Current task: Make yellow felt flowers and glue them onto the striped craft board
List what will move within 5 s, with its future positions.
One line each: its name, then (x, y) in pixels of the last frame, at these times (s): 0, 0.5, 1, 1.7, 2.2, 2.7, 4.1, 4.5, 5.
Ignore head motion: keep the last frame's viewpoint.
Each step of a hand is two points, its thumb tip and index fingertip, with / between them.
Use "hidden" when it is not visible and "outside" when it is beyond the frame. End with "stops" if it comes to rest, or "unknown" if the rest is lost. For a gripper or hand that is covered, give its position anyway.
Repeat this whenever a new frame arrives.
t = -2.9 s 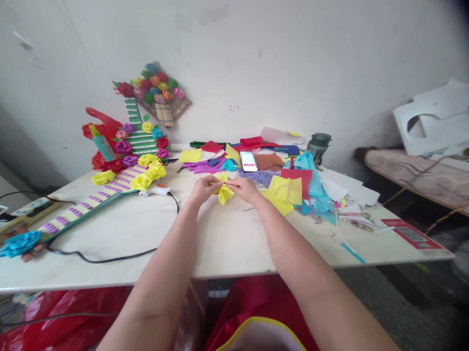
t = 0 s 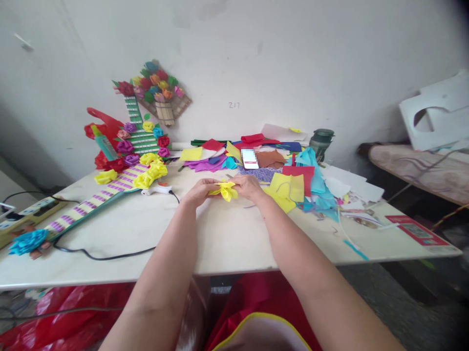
yellow felt flower: (226, 191) (227, 190) (221, 180) (225, 176) (228, 180) (231, 188) (230, 191) (229, 193) (228, 195)
left hand: (221, 189)/(224, 186) (221, 188)/(224, 185) (217, 182)/(218, 177) (221, 181)/(222, 174) (221, 177)/(222, 175) (227, 184)/(228, 178) (226, 188)/(228, 185) stops
right hand: (231, 185)/(225, 182) (231, 184)/(228, 181) (240, 177)/(242, 180) (232, 177)/(243, 184) (239, 175)/(242, 181) (237, 179)/(240, 183) (235, 178)/(235, 182) (233, 179)/(234, 183) (231, 181)/(233, 185)

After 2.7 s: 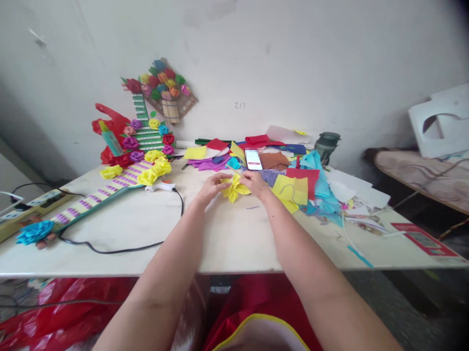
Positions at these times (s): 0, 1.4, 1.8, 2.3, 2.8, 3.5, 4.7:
left hand: (231, 184)/(232, 178) (230, 188)/(232, 185) (232, 185)/(231, 185) (230, 186)/(230, 188) (226, 183)/(226, 185) (227, 182)/(228, 184) (230, 184)/(231, 184)
right hand: (241, 179)/(244, 183) (239, 178)/(239, 182) (237, 179)/(238, 183) (235, 181)/(237, 185) (235, 176)/(233, 179) (236, 180)/(231, 176) (235, 181)/(229, 178)

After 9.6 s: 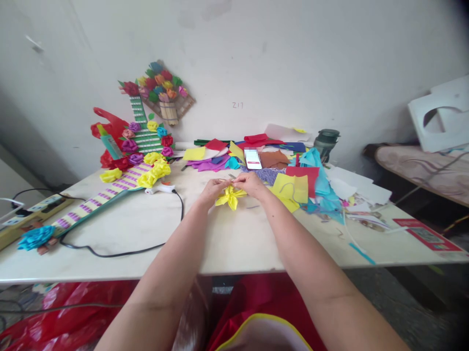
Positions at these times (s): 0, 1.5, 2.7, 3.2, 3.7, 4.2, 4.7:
left hand: (232, 181)/(233, 187) (232, 184)/(233, 184) (230, 182)/(232, 182) (230, 182)/(230, 183) (229, 183)/(228, 185) (231, 181)/(231, 183) (220, 171)/(218, 176)

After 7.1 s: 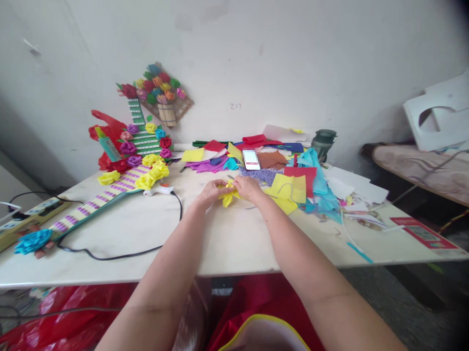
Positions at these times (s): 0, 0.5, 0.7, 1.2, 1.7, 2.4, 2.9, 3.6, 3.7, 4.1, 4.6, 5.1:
left hand: (233, 191)/(229, 188) (233, 195)/(230, 188) (233, 194)/(230, 187) (234, 197)/(232, 188) (233, 195)/(231, 189) (229, 190)/(230, 185) (231, 191)/(231, 184) (233, 192)/(231, 186) (233, 192)/(231, 186) (233, 192)/(232, 186) (229, 181)/(229, 187) (230, 184)/(227, 192)

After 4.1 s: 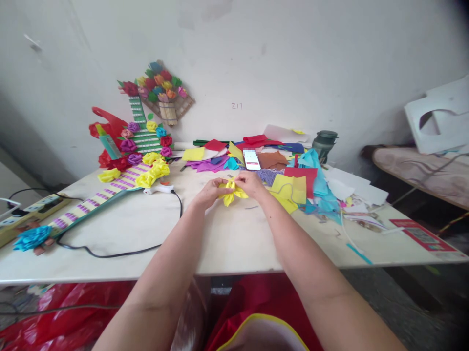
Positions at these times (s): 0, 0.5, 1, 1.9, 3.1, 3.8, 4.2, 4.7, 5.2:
left hand: (233, 192)/(233, 185) (230, 180)/(230, 186) (230, 184)/(228, 191) stops
right hand: (236, 181)/(234, 183) (235, 183)/(234, 185) (234, 186)/(233, 188) (233, 186)/(230, 186) (232, 186)/(228, 187) (232, 186)/(229, 188) (231, 186)/(228, 189) (233, 187)/(226, 185) (228, 189)/(226, 183)

